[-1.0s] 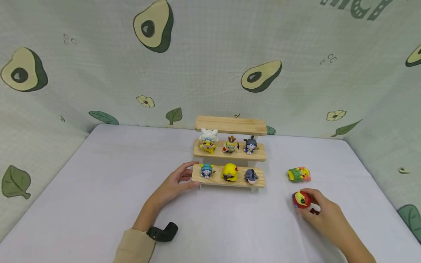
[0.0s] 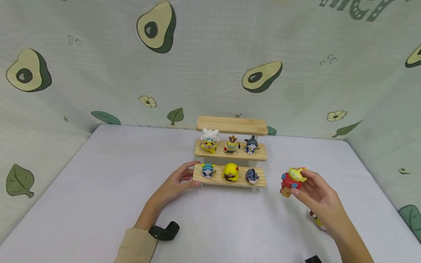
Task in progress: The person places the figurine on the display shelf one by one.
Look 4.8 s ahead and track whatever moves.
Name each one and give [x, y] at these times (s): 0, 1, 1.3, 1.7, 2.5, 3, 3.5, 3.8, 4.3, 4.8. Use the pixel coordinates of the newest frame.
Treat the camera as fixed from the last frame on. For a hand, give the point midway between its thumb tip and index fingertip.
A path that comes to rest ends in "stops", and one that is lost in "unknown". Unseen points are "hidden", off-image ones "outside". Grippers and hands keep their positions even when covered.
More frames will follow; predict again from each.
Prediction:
green alien figurine in red outfit: [292, 181] [255, 127] [247, 117] [237, 107] [214, 108] [211, 111] stops
right hand: [300, 184] [261, 122] [251, 111] [234, 103] [212, 107] [209, 110] [211, 112] stops

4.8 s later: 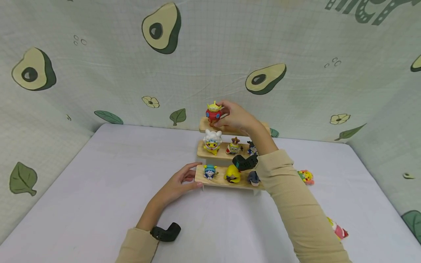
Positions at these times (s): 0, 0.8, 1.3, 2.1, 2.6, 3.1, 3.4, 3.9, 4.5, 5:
right hand: [214, 116] [227, 114] [261, 127] [306, 146] [315, 160] [316, 171] [315, 175] [314, 180] stops

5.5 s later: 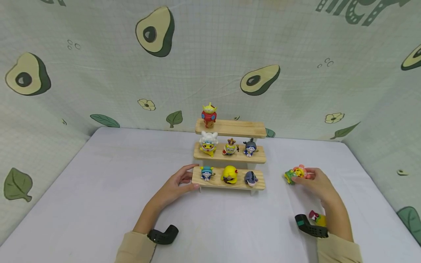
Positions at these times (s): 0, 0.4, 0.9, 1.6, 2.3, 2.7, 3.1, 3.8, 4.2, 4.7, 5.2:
pink-hooded Pikachu figurine in green outfit: [296, 174] [294, 173] [292, 171] [288, 167] [287, 157] [286, 151] [282, 142] [261, 124] [249, 120] [237, 119] [233, 117]
right hand: [304, 175] [301, 173] [296, 171] [290, 167] [290, 155] [292, 148] [287, 138] [265, 121] [253, 117] [241, 115] [236, 114]

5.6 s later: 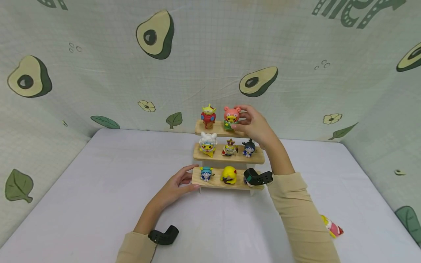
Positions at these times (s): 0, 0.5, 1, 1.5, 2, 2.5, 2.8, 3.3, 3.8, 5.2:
right hand: [234, 116] [234, 119] [235, 118] [235, 118] [236, 116] [254, 115] [268, 130] [302, 157] [339, 185] [340, 232]

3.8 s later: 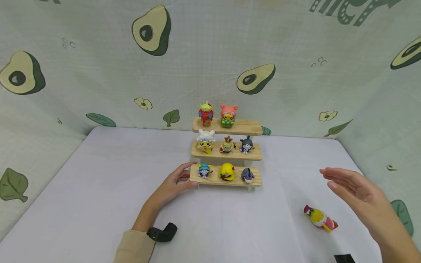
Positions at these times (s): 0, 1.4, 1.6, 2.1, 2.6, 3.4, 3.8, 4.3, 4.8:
pink bear sundae figurine: [322, 219] [322, 219] [322, 220] [322, 220] [321, 221] [319, 217] [313, 211] [304, 202] [295, 191]
right hand: [334, 181] [334, 226] [334, 227] [332, 228] [331, 227] [330, 224] [326, 216] [315, 205] [303, 191]

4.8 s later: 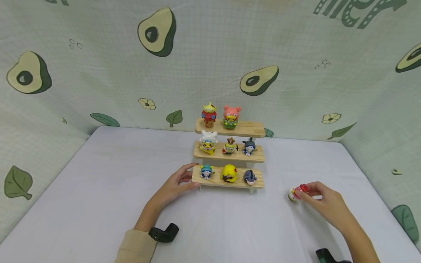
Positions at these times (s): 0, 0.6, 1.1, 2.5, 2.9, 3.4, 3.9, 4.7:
pink bear sundae figurine: [298, 193] [292, 184] [282, 155] [254, 117] stops
right hand: [305, 194] [297, 183] [290, 153] [259, 110] [257, 111] [256, 110] [250, 123] [250, 124]

